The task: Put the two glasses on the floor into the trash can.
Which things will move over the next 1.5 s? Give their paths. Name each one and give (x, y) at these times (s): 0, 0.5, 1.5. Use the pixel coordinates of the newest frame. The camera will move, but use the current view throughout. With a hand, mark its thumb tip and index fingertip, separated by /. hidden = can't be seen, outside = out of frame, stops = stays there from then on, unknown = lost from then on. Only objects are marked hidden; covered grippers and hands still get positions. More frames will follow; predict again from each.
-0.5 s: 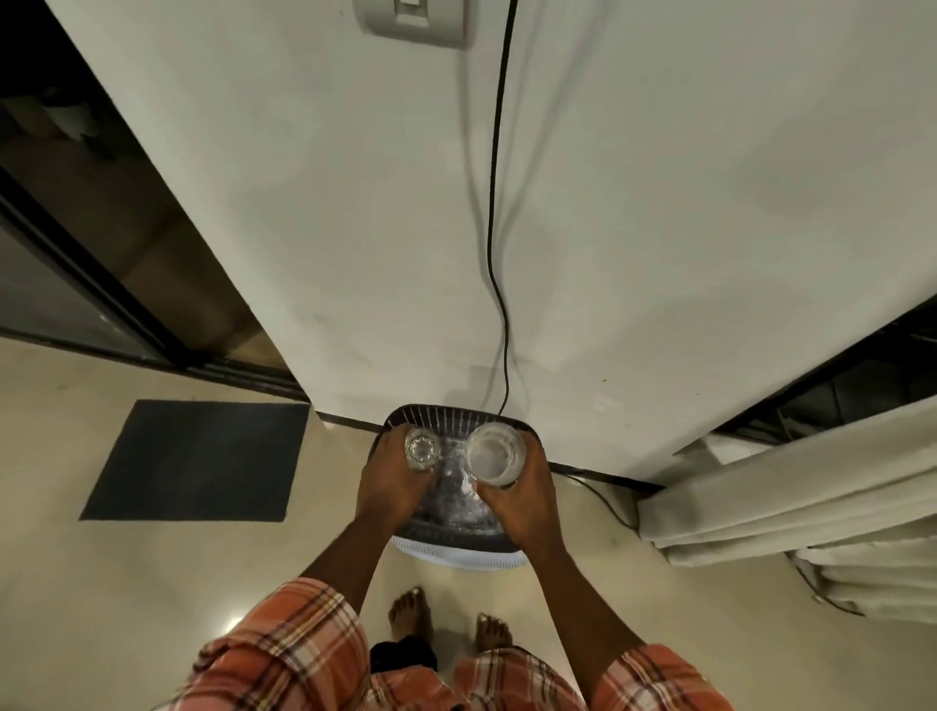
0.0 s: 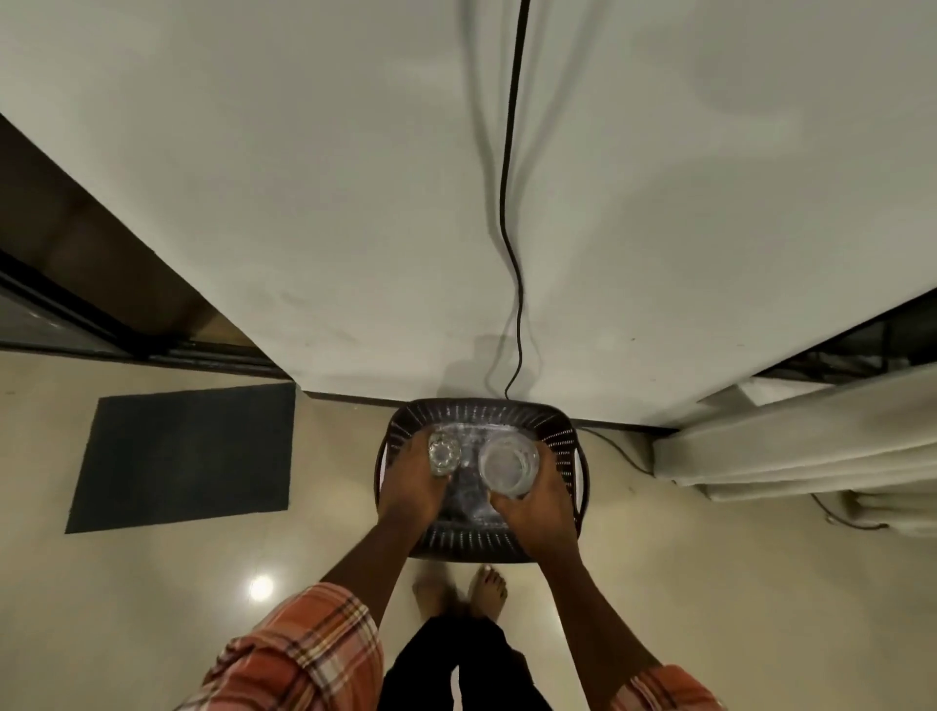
left hand: (455, 470)/(439, 432) (460, 476)/(450, 441) (464, 488)/(440, 435)

